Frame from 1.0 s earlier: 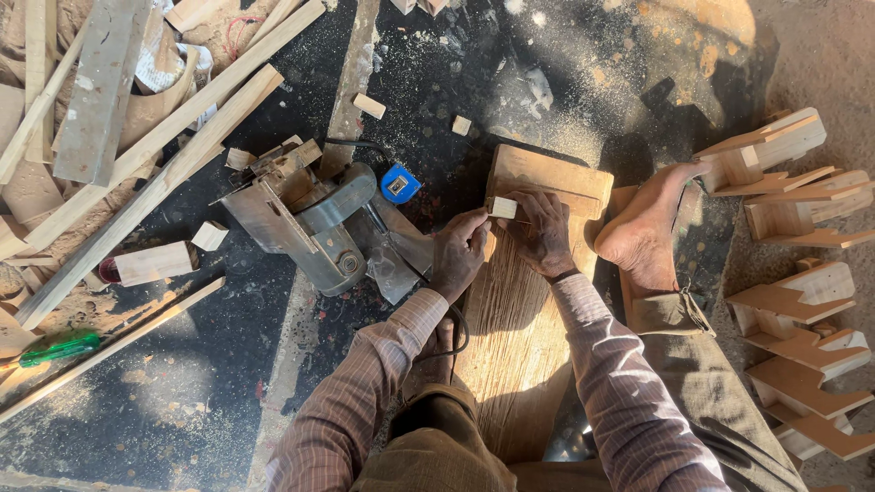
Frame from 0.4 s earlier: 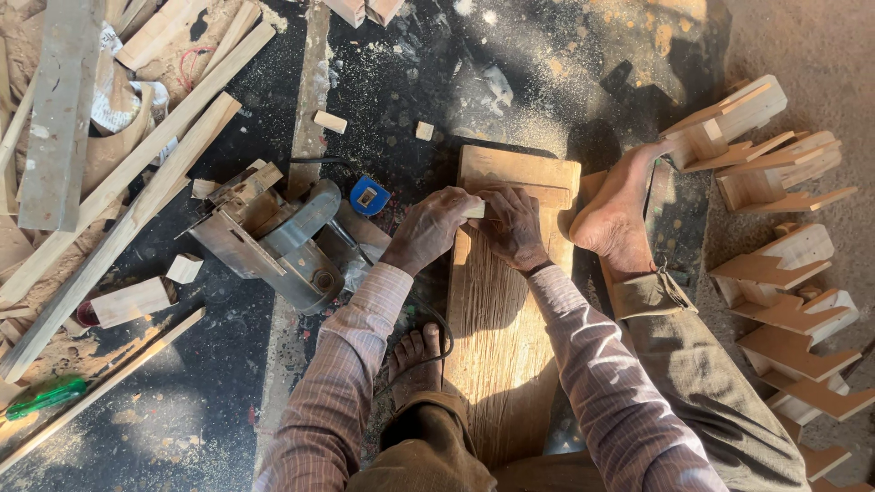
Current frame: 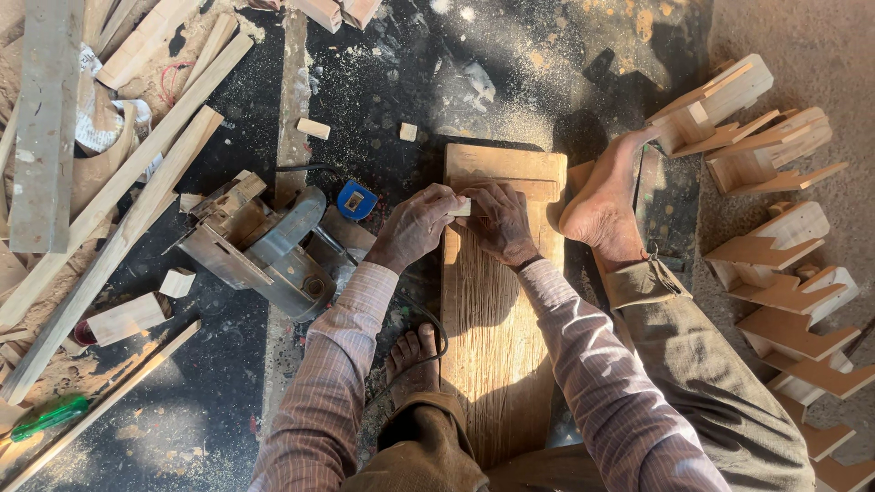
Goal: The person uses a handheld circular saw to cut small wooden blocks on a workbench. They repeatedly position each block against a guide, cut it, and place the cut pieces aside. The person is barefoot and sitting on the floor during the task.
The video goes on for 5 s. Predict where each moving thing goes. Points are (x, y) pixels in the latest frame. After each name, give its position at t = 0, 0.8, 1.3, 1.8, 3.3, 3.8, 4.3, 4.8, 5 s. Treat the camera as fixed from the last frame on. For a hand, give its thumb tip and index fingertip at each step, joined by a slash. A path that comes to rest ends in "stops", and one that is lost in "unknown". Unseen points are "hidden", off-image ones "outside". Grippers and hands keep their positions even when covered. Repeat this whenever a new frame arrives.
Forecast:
pale wooden strip: (459, 208) (486, 208) stops
handheld circular saw: (260, 249) (260, 249) (260, 249) (260, 249) (260, 249) (260, 249) (260, 249) (272, 268) (292, 282)
small tan wooden block: hidden hidden hidden hidden (440, 271) (283, 363) stops
pencil: hidden hidden (575, 330) (506, 231) (583, 321) hidden hidden hidden hidden
left hand: (451, 220)/(463, 200) (455, 219)/(463, 203) (456, 218)/(462, 204) (456, 219)/(463, 203) (438, 281)/(439, 257) (295, 367)/(275, 356) (306, 379)/(267, 365) (268, 387)/(241, 379) (223, 362)/(192, 356)
right hand: (461, 223)/(464, 192) (589, 343)/(599, 335) (575, 351)/(584, 348) (515, 244)/(515, 229) (587, 344)/(592, 340) (573, 341)/(583, 324) (357, 186)/(369, 176) (309, 223)/(306, 225) (323, 259)/(338, 210)

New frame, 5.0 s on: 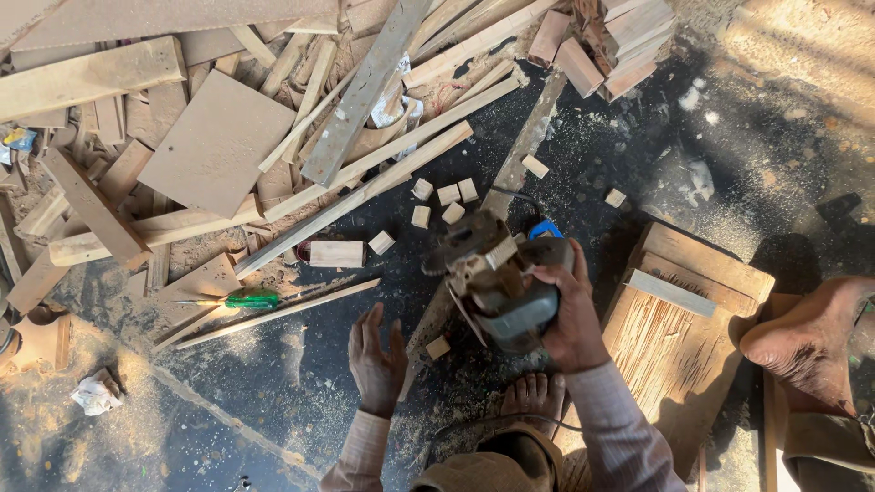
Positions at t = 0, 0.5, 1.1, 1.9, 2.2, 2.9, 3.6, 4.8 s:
pale wooden strip: (671, 292) (671, 292) (671, 292) (669, 292) (656, 284) (621, 270) stops
handheld circular saw: (499, 280) (636, 392) (688, 434) (681, 455) (713, 412) (681, 352) (656, 344) (642, 338)
small pale wooden block: (381, 242) (391, 244) (399, 238) stops
left hand: (396, 319)/(378, 303) (389, 243)/(378, 222) (401, 246)/(385, 225) (634, 277)/(627, 256) (623, 267)/(620, 257) (613, 263)/(611, 250) (620, 259)/(616, 250) (621, 254)/(616, 250)
right hand: (541, 273)/(559, 238) (699, 423)/(737, 368) (745, 473)/(790, 434) (742, 483)/(730, 472) (750, 441)/(748, 413) (694, 366)/(702, 353) (683, 348)/(688, 348) (674, 352)/(684, 363)

